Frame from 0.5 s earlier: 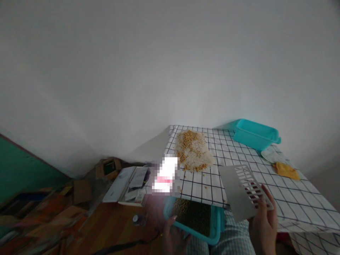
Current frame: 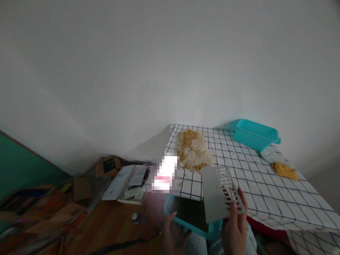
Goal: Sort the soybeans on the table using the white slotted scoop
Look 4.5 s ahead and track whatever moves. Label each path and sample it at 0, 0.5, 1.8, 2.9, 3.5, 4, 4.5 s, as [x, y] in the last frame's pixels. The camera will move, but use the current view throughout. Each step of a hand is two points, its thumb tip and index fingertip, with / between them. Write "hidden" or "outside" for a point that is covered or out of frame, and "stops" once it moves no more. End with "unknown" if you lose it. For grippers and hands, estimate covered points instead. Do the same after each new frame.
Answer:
white slotted scoop: [221, 193] [223, 191] [224, 184] [226, 187] [224, 189] [222, 195] [222, 196]
right hand: [235, 204]/[241, 192] [234, 206]/[242, 192] [236, 195]/[230, 182] [238, 200]/[232, 186] [238, 204]/[231, 190] [238, 209]/[231, 195] [237, 213]/[230, 198]

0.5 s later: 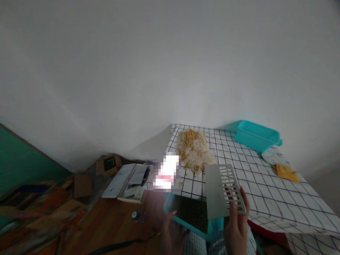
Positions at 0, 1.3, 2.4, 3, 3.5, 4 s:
white slotted scoop: [224, 191] [225, 184] [227, 187] [225, 189] [224, 195] [223, 196]
right hand: [235, 206]/[243, 192] [237, 196]/[232, 182] [239, 200]/[233, 186] [238, 204]/[232, 190] [239, 209]/[232, 194] [238, 213]/[231, 198]

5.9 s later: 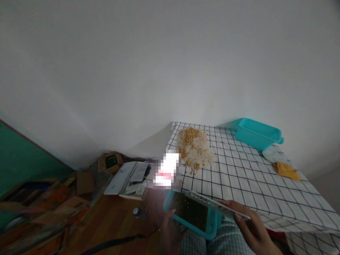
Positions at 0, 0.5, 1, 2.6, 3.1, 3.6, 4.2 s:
white slotted scoop: [218, 205] [219, 180] [228, 169] [223, 151] [211, 167] [209, 168] [204, 170]
right hand: [235, 217]/[228, 203] [238, 176]/[232, 167] [245, 168]/[241, 160] [235, 148]/[230, 146] [227, 160]/[221, 157] [224, 161]/[220, 159] [217, 163]/[214, 160]

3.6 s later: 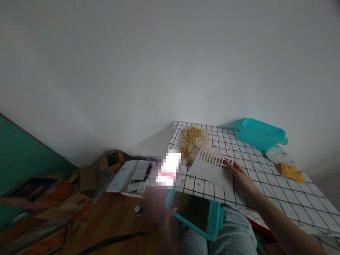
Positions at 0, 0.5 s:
right hand: [227, 162]/[223, 160] [220, 163]/[216, 160]

